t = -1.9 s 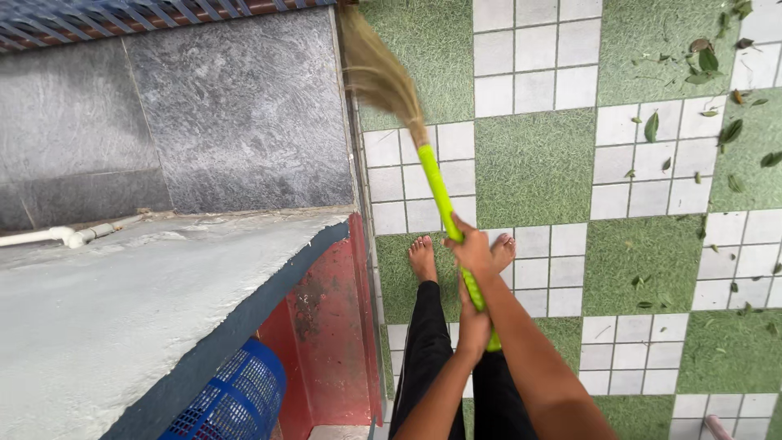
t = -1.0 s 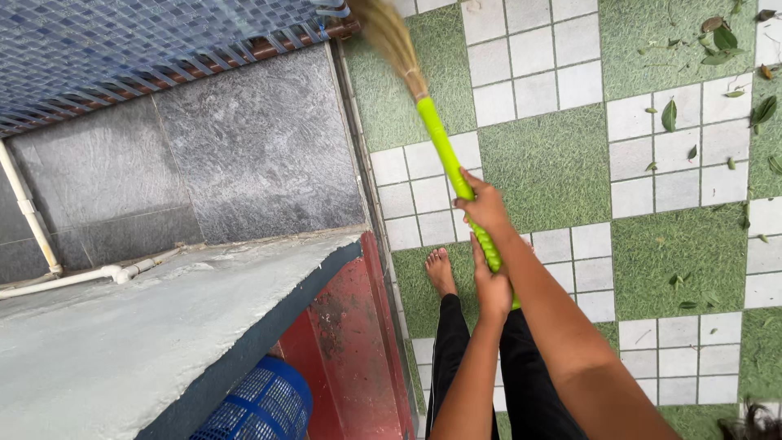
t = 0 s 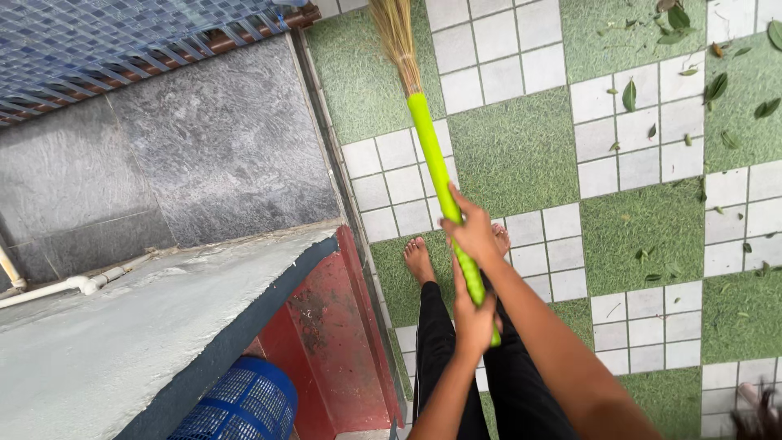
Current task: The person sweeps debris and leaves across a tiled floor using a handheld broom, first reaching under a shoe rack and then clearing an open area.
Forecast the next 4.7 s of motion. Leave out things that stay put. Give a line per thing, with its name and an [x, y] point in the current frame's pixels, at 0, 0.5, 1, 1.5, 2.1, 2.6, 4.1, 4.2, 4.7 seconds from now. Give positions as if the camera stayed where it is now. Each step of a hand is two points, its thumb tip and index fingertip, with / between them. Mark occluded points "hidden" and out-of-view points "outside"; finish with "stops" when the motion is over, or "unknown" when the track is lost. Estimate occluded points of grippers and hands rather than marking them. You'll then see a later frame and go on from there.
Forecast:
grass broom with lime green handle: [420, 112] [403, 107] [392, 145] [526, 102] [474, 127] [475, 115] [671, 155] [718, 152] [558, 229]
left hand: [491, 295]/[451, 258] [489, 232]/[448, 207] [480, 261]/[445, 244] [504, 292]/[483, 238] [508, 278]/[474, 237] [517, 332]/[485, 278] [601, 309]/[589, 255] [606, 315]/[607, 260] [602, 399]/[562, 352]
right hand: [442, 223]/[450, 185] [433, 194]/[435, 158] [427, 221]/[424, 185] [496, 201]/[523, 176] [473, 205]/[490, 182] [470, 241]/[492, 204] [599, 226]/[610, 216] [623, 228]/[643, 217] [552, 317]/[566, 289]

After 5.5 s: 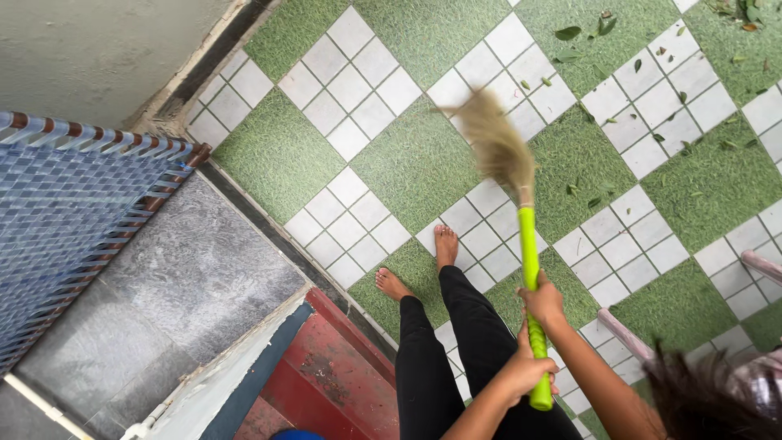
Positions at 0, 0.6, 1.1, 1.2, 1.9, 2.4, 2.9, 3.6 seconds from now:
grass broom with lime green handle: [527, 220] [343, 166] outside outside outside outside outside outside
left hand: [554, 368]/[518, 318] [447, 263]/[404, 240] [407, 172]/[388, 123] [410, 199]/[390, 148] [439, 123]/[414, 61] [485, 74]/[453, 24] [548, 79]/[500, 32] [597, 44]/[563, 4]
right hand: [518, 292]/[541, 269] [379, 230]/[379, 199] [396, 100]/[428, 74] [393, 114]/[427, 81] [422, 49]/[452, 27] [452, 23]/[477, 5] [484, 53]/[502, 35] [543, 26]/[563, 17]

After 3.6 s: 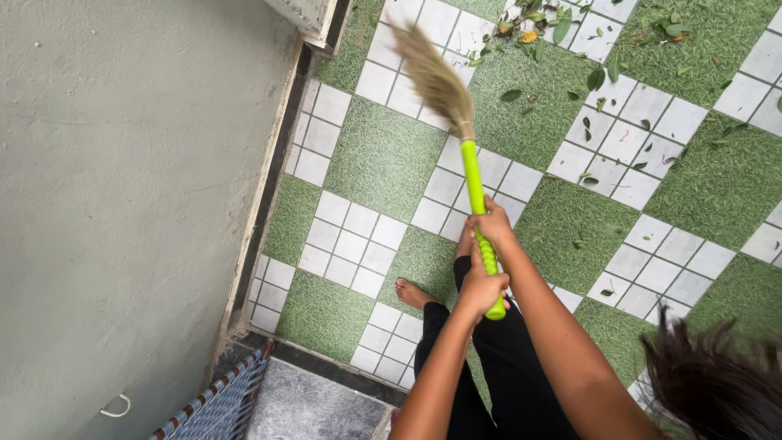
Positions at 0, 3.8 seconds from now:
left hand: [505, 277]/[469, 235] [327, 10]/[342, 28]
right hand: [468, 219]/[483, 191] outside

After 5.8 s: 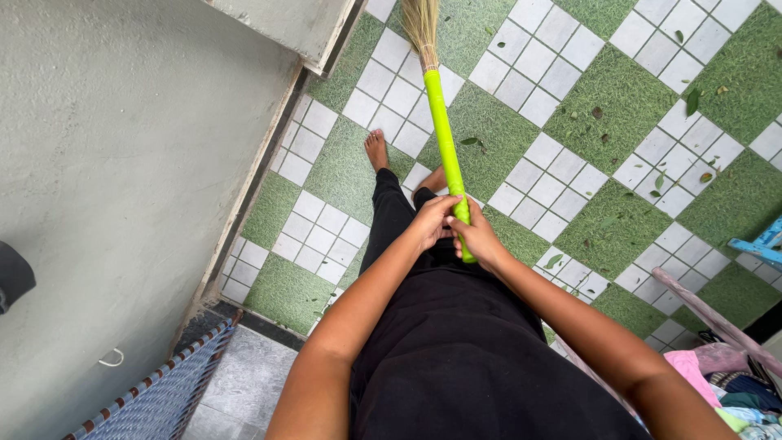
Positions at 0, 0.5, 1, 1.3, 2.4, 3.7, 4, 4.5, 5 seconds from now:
grass broom with lime green handle: [434, 86] [370, 163] [341, 165] [372, 160] [449, 164] [540, 28] [447, 95] outside outside
left hand: [459, 197]/[463, 202] [436, 207]/[452, 204] [385, 194]/[401, 207] [373, 225]/[395, 237] [443, 219]/[445, 236] [483, 160]/[484, 176] [487, 150]/[489, 178] [465, 19]/[464, 40] [474, 42]/[468, 80]
right hand: [450, 221]/[458, 198] [443, 248]/[442, 221] [393, 202]/[397, 211] [398, 245]/[407, 230] [468, 213]/[473, 203] [518, 145]/[539, 122] [474, 182]/[479, 159] [463, 39]/[467, 45] [455, 57]/[470, 47]

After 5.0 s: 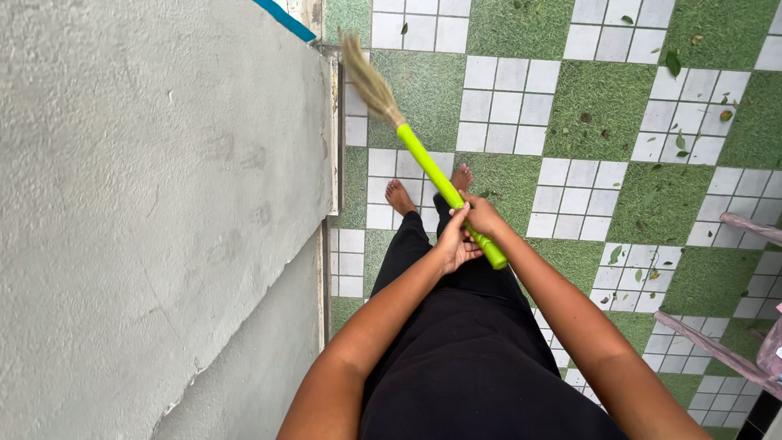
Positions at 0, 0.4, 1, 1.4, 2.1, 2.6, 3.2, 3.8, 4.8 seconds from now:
grass broom with lime green handle: [407, 136] [474, 60] [430, 54] outside outside outside [679, 91] [507, 251] [547, 134]
left hand: [464, 203]/[472, 224] [484, 144]/[489, 150] [497, 102]/[509, 123] [492, 77]/[501, 98] [551, 6]/[557, 32] [580, 88]/[575, 89] [516, 81]/[510, 89] [425, 186]/[426, 179] [400, 185]/[411, 171]
right hand: [452, 211]/[459, 189] [478, 128]/[491, 118] [480, 108]/[479, 90] [477, 72]/[490, 52] [554, 44]/[569, 22] [579, 17]/[595, 6] [557, 64]/[567, 90] [462, 198]/[459, 207] [441, 134]/[468, 147]

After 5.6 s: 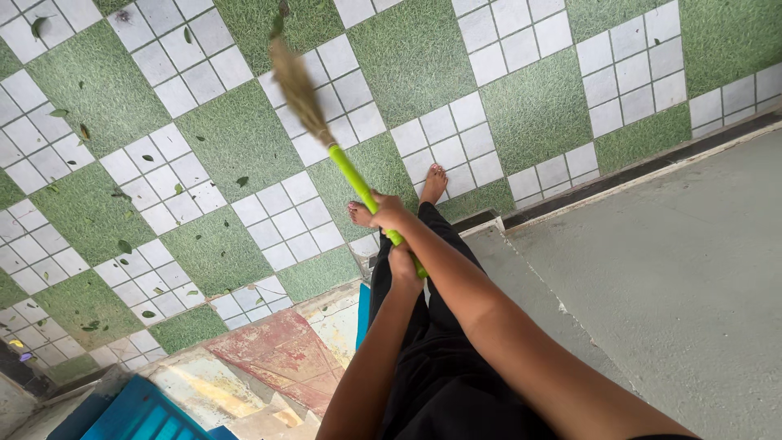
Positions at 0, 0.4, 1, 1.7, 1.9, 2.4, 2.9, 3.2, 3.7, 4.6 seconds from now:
grass broom with lime green handle: [338, 156] [337, 103] [580, 90] [440, 71] [560, 40] [690, 135] [523, 64] [565, 9] [753, 124] [752, 63]
left hand: [415, 242]/[416, 233] [438, 255]/[430, 238] [535, 225]/[538, 215] [521, 212]/[516, 208] [570, 231]/[565, 211] [598, 197]/[597, 196] [559, 189]/[561, 202] [588, 205]/[578, 205] [662, 184]/[655, 180] [674, 193]/[666, 183]
right hand: [374, 225]/[371, 187] [385, 219]/[393, 175] [533, 147]/[544, 146] [463, 176]/[465, 134] [529, 164]/[550, 131] [627, 154]/[629, 161] [529, 153]/[531, 127] [581, 133]/[586, 103] [680, 144]/[678, 151] [685, 134]/[696, 139]

